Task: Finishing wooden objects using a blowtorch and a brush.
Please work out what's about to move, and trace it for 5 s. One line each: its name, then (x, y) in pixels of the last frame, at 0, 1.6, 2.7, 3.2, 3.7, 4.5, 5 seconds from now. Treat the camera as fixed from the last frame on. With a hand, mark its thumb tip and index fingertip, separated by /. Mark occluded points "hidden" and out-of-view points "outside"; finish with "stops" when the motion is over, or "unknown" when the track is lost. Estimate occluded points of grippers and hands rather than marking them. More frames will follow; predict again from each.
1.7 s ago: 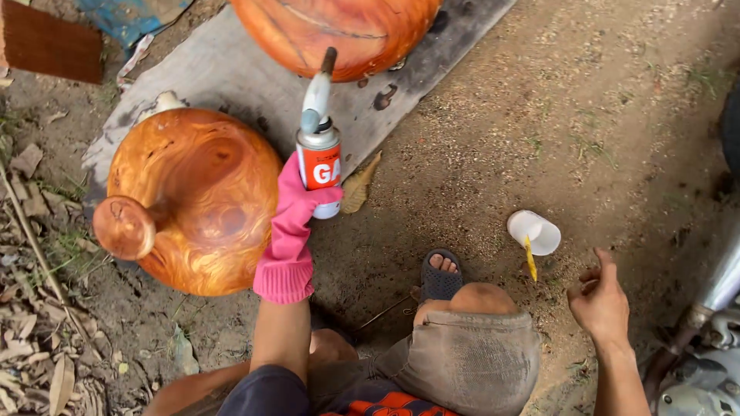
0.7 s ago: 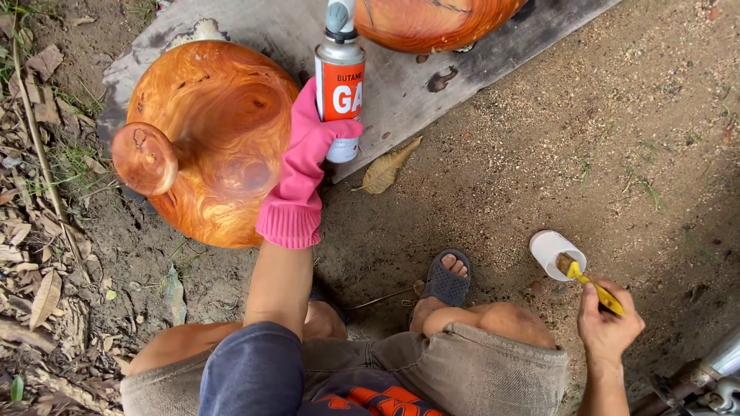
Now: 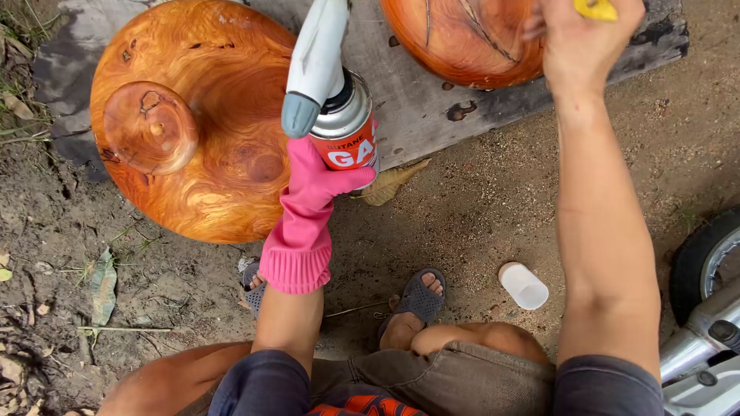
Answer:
butane blowtorch with red gas canister: (340, 129) (315, 128) (321, 139) (323, 132) (342, 107) (339, 114) (334, 132)
yellow-handled paintbrush: (592, 7) hidden (433, 32) (547, 127) (571, 328) (637, 266) (502, 9)
left hand: (370, 177)/(352, 105) (344, 167)/(325, 115) (345, 176)/(322, 123) (352, 177)/(333, 121) (377, 161)/(349, 96) (372, 167)/(350, 102) (358, 174)/(333, 117)

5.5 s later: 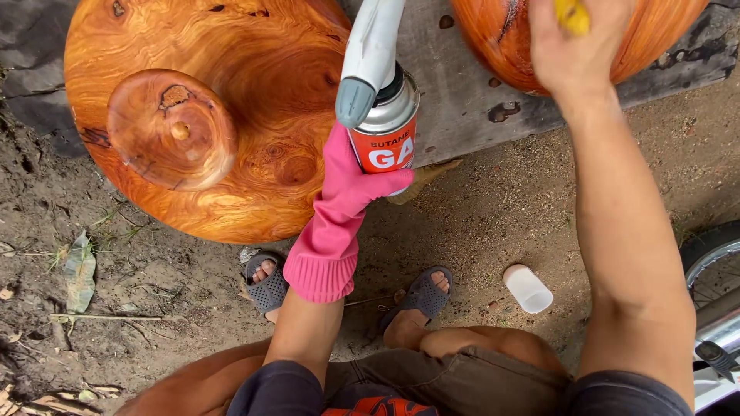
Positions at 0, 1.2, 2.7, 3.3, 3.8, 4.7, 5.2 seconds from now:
butane blowtorch with red gas canister: (382, 127) (391, 128) (375, 125) (480, 83) (505, 125) (517, 136) (504, 90)
yellow-handled paintbrush: hidden (488, 56) hidden (577, 329) (545, 308) (542, 314) (542, 250)
small white plastic cup: (528, 289) (528, 289) (528, 289) (528, 289) (528, 289) (530, 292) (519, 234)
left hand: (408, 177)/(381, 102) (429, 188)/(405, 108) (404, 182)/(385, 108) (469, 160)/(474, 91) (487, 191)/(494, 129) (512, 208)/(524, 154) (491, 164)/(492, 102)

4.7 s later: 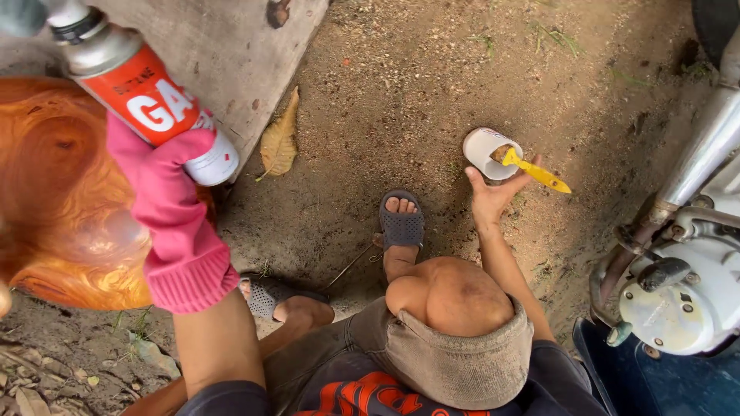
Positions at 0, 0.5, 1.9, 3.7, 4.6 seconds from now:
butane blowtorch with red gas canister: (121, 75) (47, 55) outside outside outside
yellow-handled paintbrush: (526, 166) (433, 110) (171, 41) outside outside
small white plastic cup: (491, 154) (393, 115) (205, 77) stops
left hand: (242, 128)/(201, 69) (136, 121)/(82, 67) (53, 111)/(15, 52) outside outside
right hand: (471, 169)/(544, 158) (383, 134)/(443, 91) (193, 79)/(186, 2) outside outside

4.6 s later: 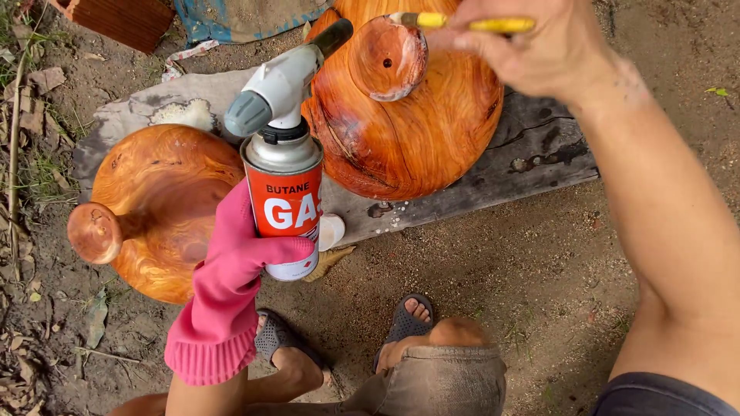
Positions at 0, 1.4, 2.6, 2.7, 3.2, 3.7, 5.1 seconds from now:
butane blowtorch with red gas canister: (283, 179) (380, 169) (184, 244) (182, 246) (176, 254) (185, 239) (399, 110)
yellow-handled paintbrush: (451, 22) (588, 191) (371, 73) (383, 105) (445, 105) (410, 30) (575, 212)
left hand: (304, 250)/(300, 181) (372, 249)/(370, 183) (210, 319)/(215, 232) (206, 318)/(213, 231) (204, 324)/(208, 248) (217, 310)/(220, 239) (382, 199)/(380, 140)
right hand: (463, 32)/(469, 31) (612, 198)/(616, 197) (391, 87)/(391, 92) (395, 135)/(392, 126) (463, 125)/(454, 115) (491, 9)/(474, 26) (603, 222)/(605, 228)

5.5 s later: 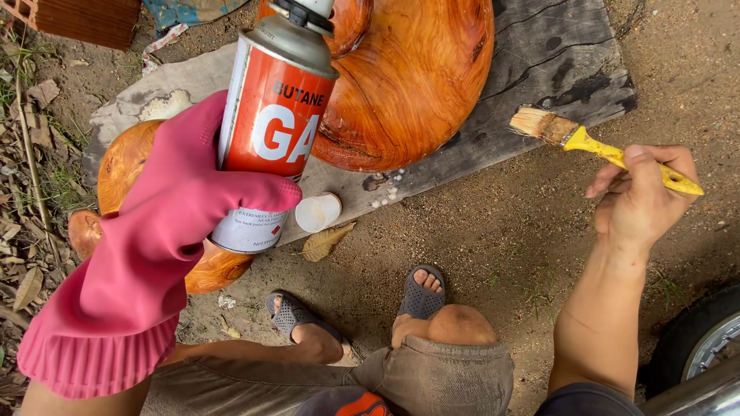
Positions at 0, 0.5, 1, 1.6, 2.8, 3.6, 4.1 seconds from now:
butane blowtorch with red gas canister: (282, 81) (288, 87) (291, 79) (305, 101) (308, 140) (142, 225) (54, 258)
yellow-handled paintbrush: (595, 147) (596, 148) (598, 150) (600, 154) (611, 154) (452, 105) outside
left hand: (290, 195)/(285, 123) (292, 199)/(287, 126) (297, 193)/(293, 120) (307, 209)/(299, 128) (301, 243)/(304, 159) (216, 298)/(192, 196) (139, 306)/(106, 231)
right hand: (637, 151)/(636, 167) (636, 154)/(637, 169) (639, 157)/(641, 168) (643, 162)/(643, 178) (659, 166)/(659, 176) (484, 115)/(490, 101) outside

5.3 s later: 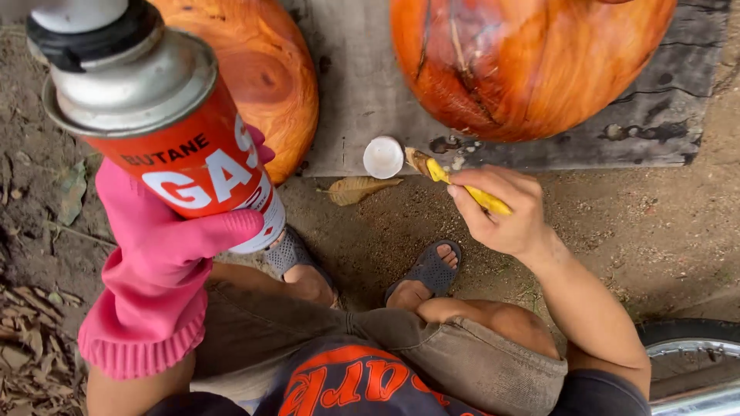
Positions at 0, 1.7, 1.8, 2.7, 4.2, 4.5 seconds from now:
butane blowtorch with red gas canister: (156, 127) (171, 154) (200, 131) (374, 175) (357, 148) (363, 159)
yellow-handled paintbrush: (449, 179) hidden (414, 116) (580, 220) (583, 219) (589, 218)
left hand: (250, 228)/(217, 117) (202, 240)/(204, 145) (212, 223)/(225, 135) (340, 230)/(367, 175) (334, 208)/(358, 151) (341, 217)/(367, 158)

